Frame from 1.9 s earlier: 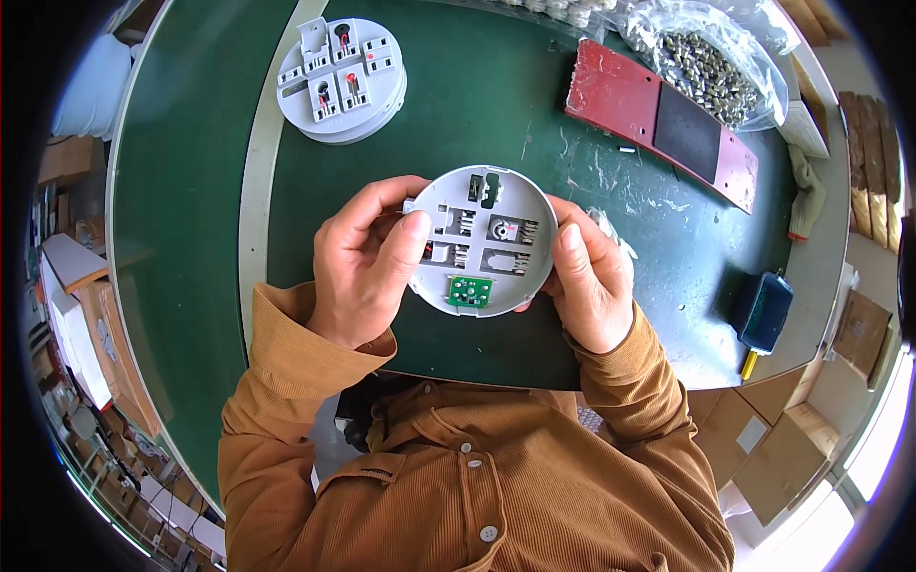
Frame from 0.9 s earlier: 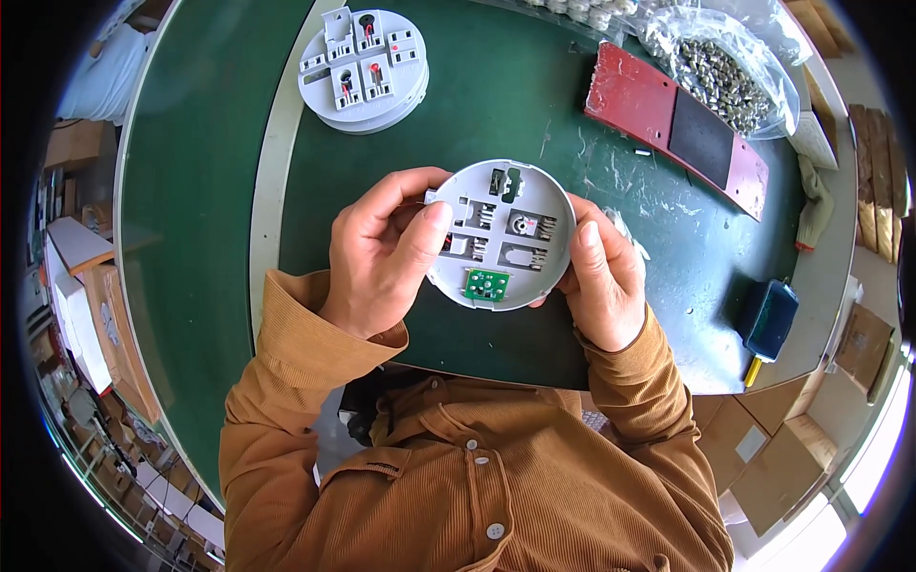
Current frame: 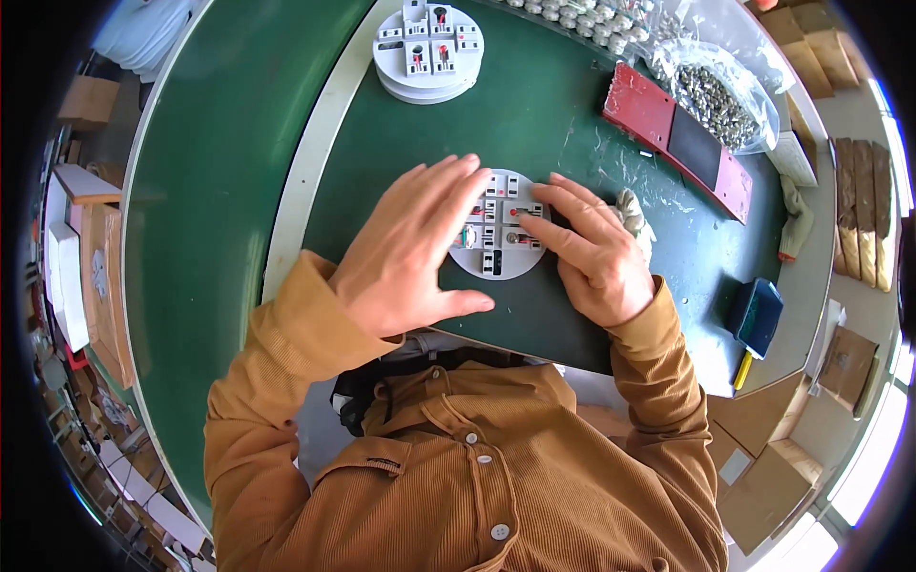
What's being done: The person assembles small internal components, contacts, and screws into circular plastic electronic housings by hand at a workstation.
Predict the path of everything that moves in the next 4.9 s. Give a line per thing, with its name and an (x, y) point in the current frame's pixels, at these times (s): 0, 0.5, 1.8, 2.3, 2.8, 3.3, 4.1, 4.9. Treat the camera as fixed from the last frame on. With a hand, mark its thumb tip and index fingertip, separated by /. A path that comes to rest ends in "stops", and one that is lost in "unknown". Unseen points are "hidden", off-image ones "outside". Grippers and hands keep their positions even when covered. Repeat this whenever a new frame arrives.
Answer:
round gray plastic housing: (497, 225) (481, 231) (482, 239) (221, 175) (192, 248) (175, 320) stops
round gray plastic housing: hidden outside outside outside (275, 8) (254, 24) (470, 203) (475, 221)
small white and green wired component: hidden hidden hidden hidden hidden hidden outside (540, 150)
left hand: (463, 280)/(478, 173) (478, 284)/(492, 178) (472, 299)/(482, 194) (264, 214)/(198, 157) outside (206, 49)/(212, 41) (460, 253)/(450, 155) (449, 276)/(451, 156)
right hand: (541, 248)/(521, 226) (511, 257)/(505, 247) (545, 238)/(525, 199) (558, 236)/(530, 206) (528, 216)/(513, 192) (532, 202)/(515, 180) outside (544, 173)/(538, 143)

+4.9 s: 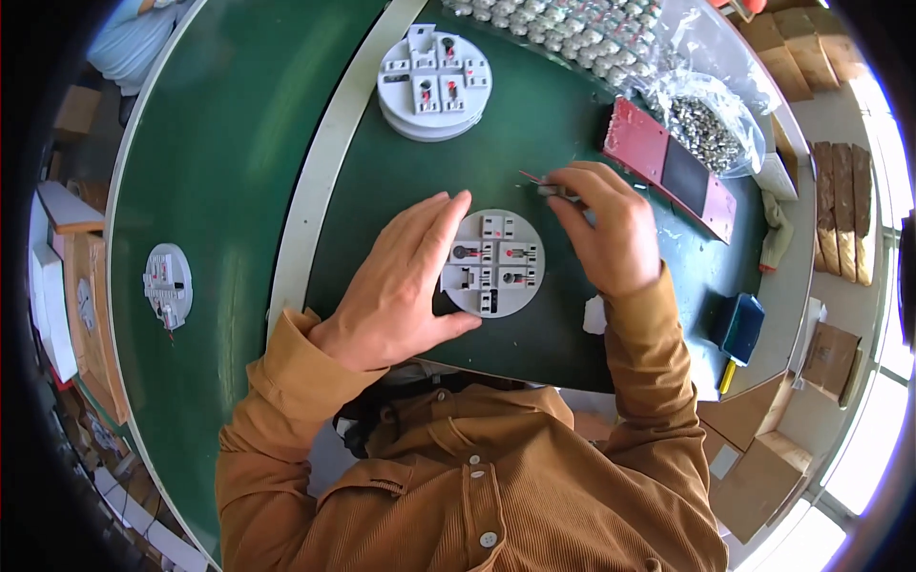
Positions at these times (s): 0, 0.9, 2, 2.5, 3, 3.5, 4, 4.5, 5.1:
round gray plastic housing: (491, 263) (506, 247) (497, 253) (497, 259) (490, 265) (495, 269) (498, 273) (503, 264) (496, 265)
crumpled glue tube with yellow tip: (635, 268) (635, 268) (635, 268) (631, 263) (522, 292) (502, 283) (597, 281) (541, 277) (531, 283)
small white and green wired component: (552, 189) (475, 258) (473, 274) (471, 280) (464, 287) hidden hidden hidden hidden
left hand: (461, 312)/(468, 199) (479, 281)/(490, 251) (464, 281)/(471, 264) (464, 285)/(467, 274) (458, 292)/(466, 279) (461, 288)/(480, 244) (488, 287)/(508, 266) (500, 285)/(507, 276) (493, 293)/(504, 271)
right hand: (555, 212)/(551, 182) (679, 202)/(682, 171) (519, 281)/(511, 265) (602, 273)/(623, 232) (513, 318)/(502, 266) (500, 305)/(481, 272) (585, 299)/(590, 267) (545, 304)/(539, 272) (527, 308)/(518, 276)

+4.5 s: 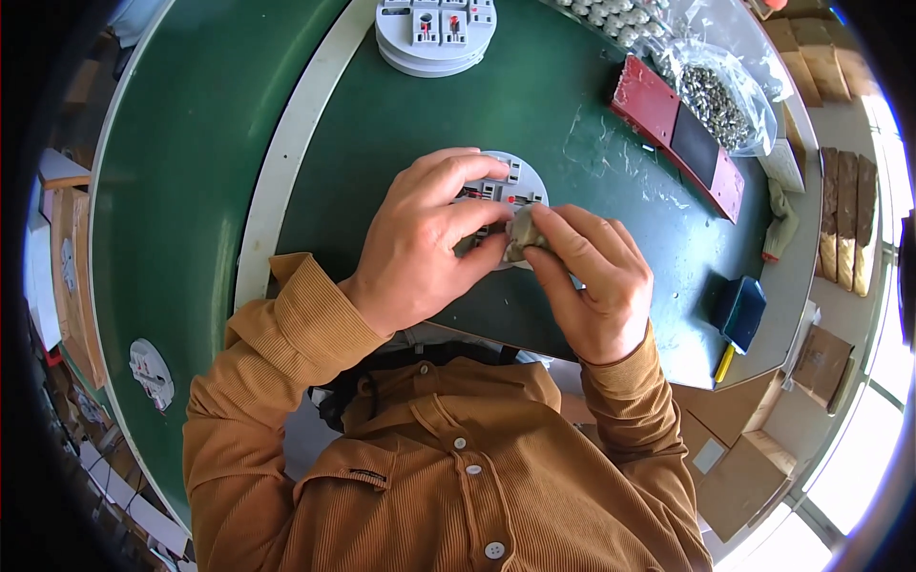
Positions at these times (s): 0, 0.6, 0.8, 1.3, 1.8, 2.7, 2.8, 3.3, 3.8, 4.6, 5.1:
round gray plastic housing: (495, 209) (484, 208) (487, 211) (483, 213) (478, 209) (487, 238) (509, 246) (510, 310) (494, 236) (503, 226) (496, 213)
crumpled glue tube with yellow tip: (535, 235) (508, 232) (507, 235) (570, 227) (599, 228) stops
left hand: (490, 234)/(499, 222) (482, 243)/(496, 216) (482, 244)/(496, 217) (484, 254)/(502, 198) (468, 268)/(485, 161) (478, 295)/(499, 193) (510, 305)/(534, 207) (514, 347)/(507, 291) (482, 293)/(509, 198) (481, 287)/(497, 161) (477, 289)/(483, 155)
right hand: (541, 258)/(537, 218) (520, 261)/(512, 222) (523, 260)/(512, 222) (534, 246)/(528, 217) (504, 242)/(498, 231) (512, 270)/(505, 257) (544, 282)/(538, 272) (548, 318)/(538, 315) (520, 272)/(519, 262) (531, 247)/(545, 197) (545, 243)/(548, 190)

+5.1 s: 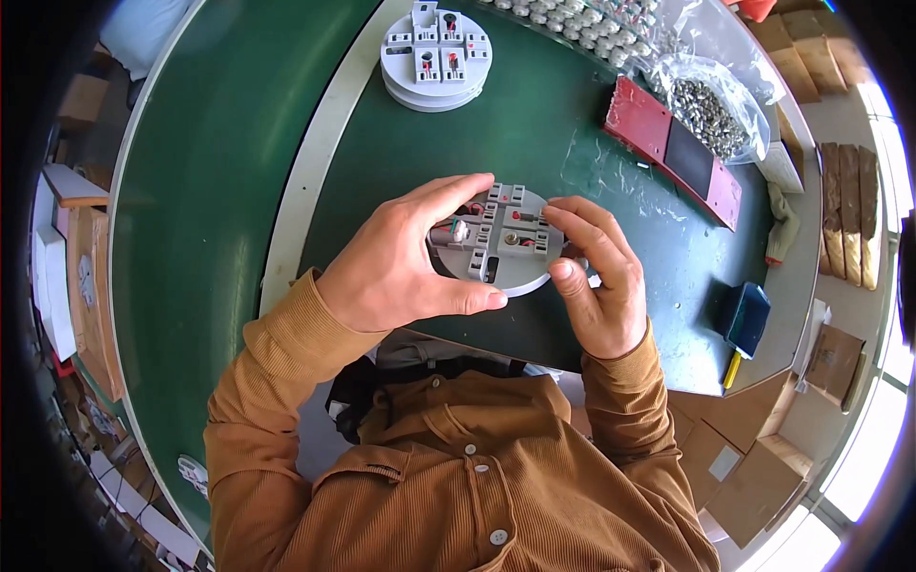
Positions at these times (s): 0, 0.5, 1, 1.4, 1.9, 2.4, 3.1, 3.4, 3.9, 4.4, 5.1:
round gray plastic housing: (499, 240) (501, 228) (495, 217) (503, 208) (504, 221) (491, 226) (220, 157) (169, 267) stops
round gray plastic housing: (437, 53) (437, 53) (437, 53) (437, 53) (437, 53) (437, 53) (437, 53) (437, 53) (443, 19) (486, 208) (493, 222)
crumpled glue tube with yellow tip: (578, 259) (639, 224) (651, 223) stops
left hand: (486, 307)/(489, 188) (488, 303)/(488, 170) (475, 268)/(501, 161) (481, 271)/(499, 152) (483, 278)/(498, 164) unknown
right hand: (544, 264)/(547, 217) (619, 238)/(633, 193) (518, 241)/(509, 227) (520, 239)/(519, 228) (513, 245)/(514, 236) (504, 254)/(502, 242) (562, 216)/(563, 184) (552, 218)/(548, 194) (552, 193)/(546, 174) (657, 112)/(657, 91) outside/(646, 2)

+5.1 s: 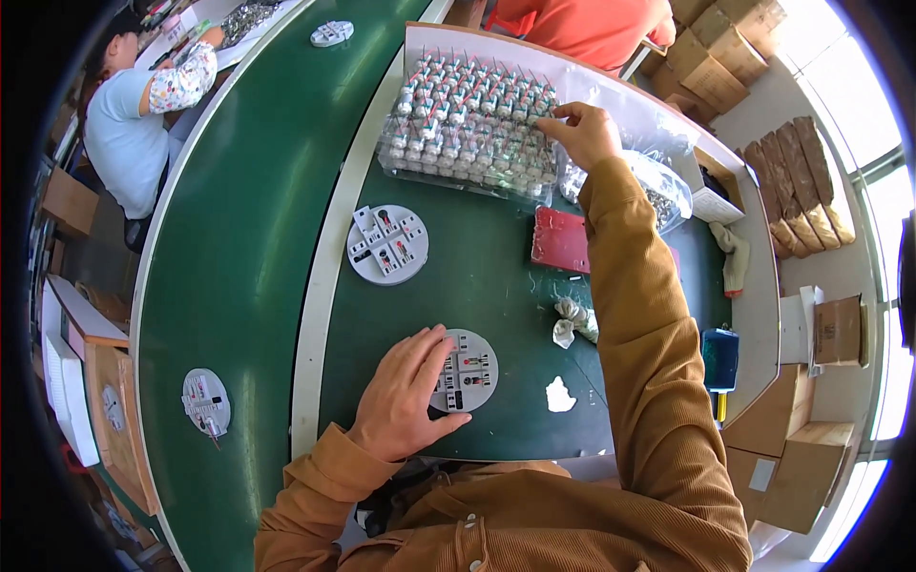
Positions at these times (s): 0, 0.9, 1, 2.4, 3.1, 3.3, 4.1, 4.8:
round gray plastic housing: (457, 370) (464, 374) (465, 374) (474, 354) (476, 372) (476, 372) (469, 366) (465, 373)
crumpled glue tube with yellow tip: (580, 317) (580, 317) (580, 317) (580, 317) (580, 317) (580, 317) (580, 317) (567, 339)
small white and green wired component: (551, 120) (459, 394) (457, 393) (451, 373) (459, 390) stops
small metal contact cap: hidden hidden hidden hidden hidden (623, 223) (484, 374) (484, 379)
left hand: (458, 408)/(451, 338) (452, 409)/(439, 333) (452, 408)/(439, 332) (446, 382)/(450, 366) (450, 399)/(450, 385) (456, 394)/(456, 381) (449, 388)/(451, 373) (447, 393)/(449, 381)
right hand: (538, 123)/(557, 119) (474, 400)/(460, 382) (470, 403)/(455, 385) (517, 361)/(512, 307) (625, 213)/(629, 211) (623, 242)/(622, 233) (498, 383)/(492, 364) (569, 345)/(574, 313)

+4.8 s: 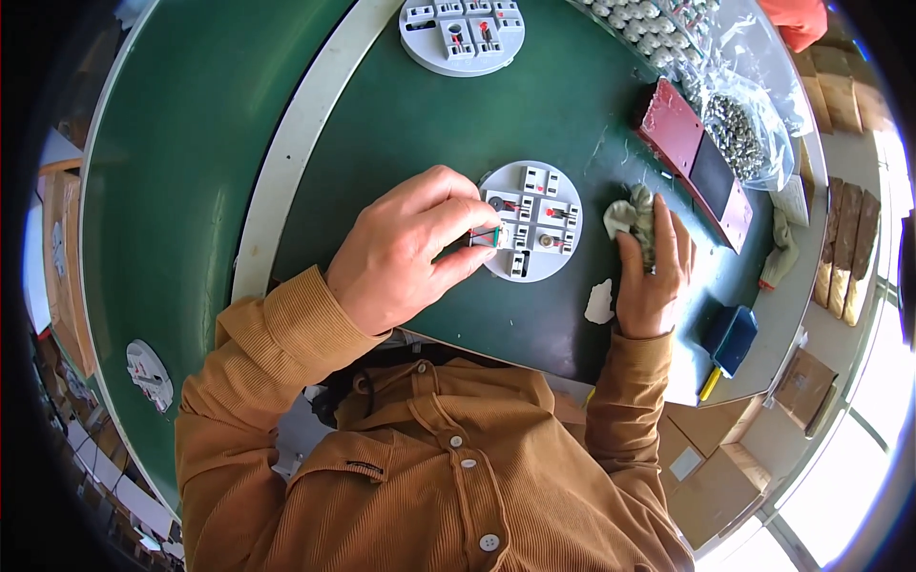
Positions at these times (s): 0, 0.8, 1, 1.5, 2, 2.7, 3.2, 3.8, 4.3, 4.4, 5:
round gray plastic housing: (527, 220) (531, 217) (520, 220) (541, 230) (540, 222) (546, 220) (533, 225) (525, 232) (530, 236) (528, 246) (537, 243)
crumpled glue tube with yellow tip: (644, 229) (533, 250) (519, 241) (590, 267) (594, 241) (572, 255) (633, 242) (654, 253) stops
small white and green wired component: (495, 236) (494, 230) (476, 225) hidden hidden hidden hidden hidden hidden hidden hidden
left hand: (475, 246)/(491, 226) (472, 242)/(499, 210) (466, 247)/(494, 207) (530, 239)/(552, 223) (530, 249)/(546, 238) (524, 249)/(548, 231) (514, 258)/(548, 212) (502, 282)/(543, 184) (508, 292)/(546, 193) stops
right hand: (636, 238)/(661, 202) (519, 264)/(507, 221) (527, 255)/(510, 214) (580, 277)/(588, 246) (579, 261)/(588, 222) (552, 278)/(558, 236) (598, 244)/(607, 214) (547, 254)/(544, 242) (541, 277)/(540, 266) (543, 276)/(545, 263) (552, 274)/(549, 260)

